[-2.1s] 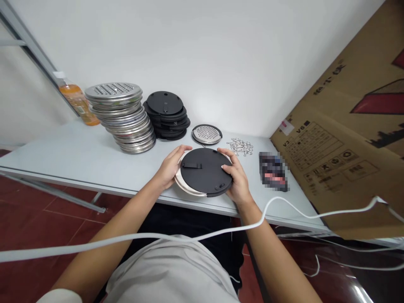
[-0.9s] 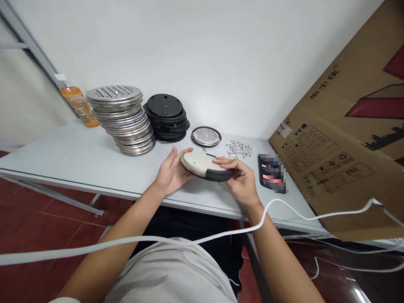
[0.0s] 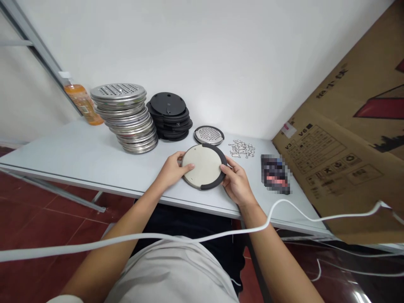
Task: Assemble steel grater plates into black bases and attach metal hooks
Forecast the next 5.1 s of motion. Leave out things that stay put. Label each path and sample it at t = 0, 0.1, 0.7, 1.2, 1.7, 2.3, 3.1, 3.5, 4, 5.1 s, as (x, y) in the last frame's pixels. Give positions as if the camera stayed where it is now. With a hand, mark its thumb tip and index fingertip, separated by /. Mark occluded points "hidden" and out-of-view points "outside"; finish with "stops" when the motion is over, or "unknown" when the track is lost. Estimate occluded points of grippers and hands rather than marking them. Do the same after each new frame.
black round plastic base: (206, 167) (206, 166) (209, 170) (215, 181) (217, 177) (220, 177) (223, 177) (223, 181) (225, 183) (218, 186)
round perforated steel grater plate: (203, 166) (202, 166) (196, 169) (192, 160) (203, 179) (207, 178) (207, 178) (209, 183) (213, 187) (212, 188)
left hand: (196, 165)/(191, 155) (196, 165)/(190, 156) (189, 165)/(187, 160) (183, 167)/(177, 162) (184, 184)/(201, 184) (188, 188)/(208, 184) (187, 188)/(206, 185) (196, 197)/(214, 192) (201, 205)/(217, 200) (209, 208)/(225, 199)
right hand: (220, 165)/(218, 154) (219, 165)/(217, 154) (224, 167)/(221, 160) (230, 169)/(225, 166) (230, 164)/(224, 161) (233, 162)/(227, 158) (234, 163)/(229, 162) (233, 162)/(225, 160) (234, 164)/(224, 158) (228, 166)/(219, 162)

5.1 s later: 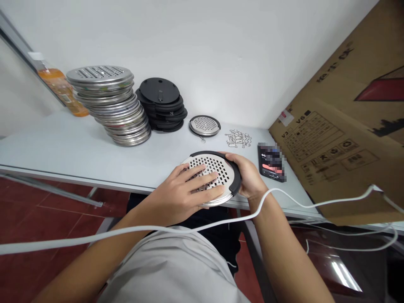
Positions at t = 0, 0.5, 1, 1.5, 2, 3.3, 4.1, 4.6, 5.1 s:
black round plastic base: (214, 177) (207, 162) (200, 163) (199, 163) (199, 162) (191, 165) (189, 161) (191, 162) (190, 158)
round perforated steel grater plate: (208, 178) (201, 162) (196, 164) (196, 163) (195, 163) (187, 166) (189, 168) (190, 169) (190, 164)
left hand: (205, 198)/(222, 189) (193, 193)/(184, 142) (179, 184)/(177, 142) (182, 186)/(176, 143) (181, 185)/(172, 140) (184, 164)/(185, 152) (172, 173)/(189, 165) (197, 186)/(195, 152) (185, 170)/(189, 154)
right hand: (225, 155)/(215, 152) (230, 150)/(222, 140) (222, 155)/(216, 144) (225, 150)/(214, 143) (224, 152)/(215, 142) (204, 164)/(204, 148) (207, 170)/(203, 153) (203, 178)/(205, 153) (211, 169)/(212, 152)

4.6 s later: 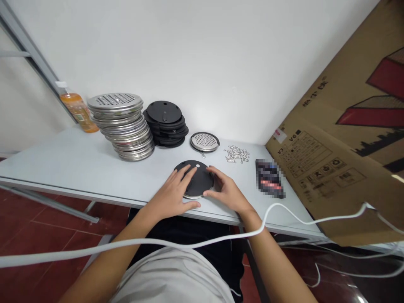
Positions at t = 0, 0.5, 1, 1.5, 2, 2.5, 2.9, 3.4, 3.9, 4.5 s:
black round plastic base: (193, 178) (192, 174) (185, 166) (182, 165) stops
round perforated steel grater plate: (192, 184) (191, 180) (185, 172) (182, 171) stops
left hand: (198, 203)/(197, 169) (187, 185)/(191, 170) (197, 178)/(184, 164) (201, 161)/(187, 160) (188, 149)/(187, 153) (183, 148)/(182, 152) stops
right hand: (204, 194)/(206, 169) (211, 185)/(213, 169) (239, 151)/(237, 150) (228, 159)/(226, 159) (231, 161)/(229, 158) (227, 157)/(225, 156) (238, 153)/(235, 150) (242, 161)/(239, 156) (244, 162)/(243, 161) (240, 159)/(241, 158)

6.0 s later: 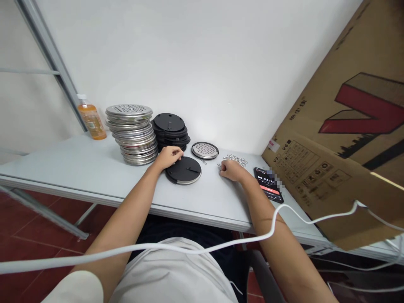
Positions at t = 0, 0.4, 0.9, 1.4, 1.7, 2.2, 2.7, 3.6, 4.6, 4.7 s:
small metal hook: hidden hidden hidden (222, 174) (220, 175) (216, 176) (216, 176) (205, 159) stops
left hand: (183, 153)/(182, 157) (186, 156)/(187, 155) (188, 163)/(190, 160) (183, 157)/(184, 158) (178, 144)/(182, 155) (179, 143)/(182, 155) (183, 141)/(184, 148) (197, 158)/(198, 157) (204, 162)/(204, 160) (204, 162)/(204, 160)
right hand: (224, 173)/(222, 173) (223, 172)/(219, 170) (221, 173)/(219, 171) (224, 175)/(226, 176) (226, 179)/(226, 179) (223, 177)/(222, 179) (222, 179)/(221, 180) (209, 160)/(208, 163) stops

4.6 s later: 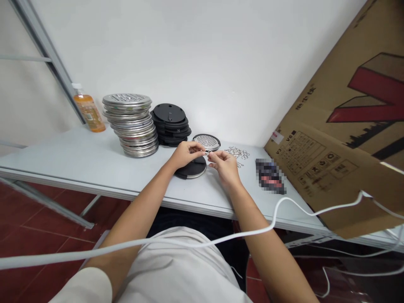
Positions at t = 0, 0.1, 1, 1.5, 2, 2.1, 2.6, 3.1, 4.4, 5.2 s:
left hand: (205, 154)/(205, 152) (206, 154)/(205, 152) (208, 156)/(208, 153) (205, 154)/(202, 160) (205, 154)/(203, 160) (205, 154)/(201, 161) (207, 155)/(200, 163) (206, 152)/(198, 158) (206, 154)/(203, 161) (206, 157)/(201, 163)

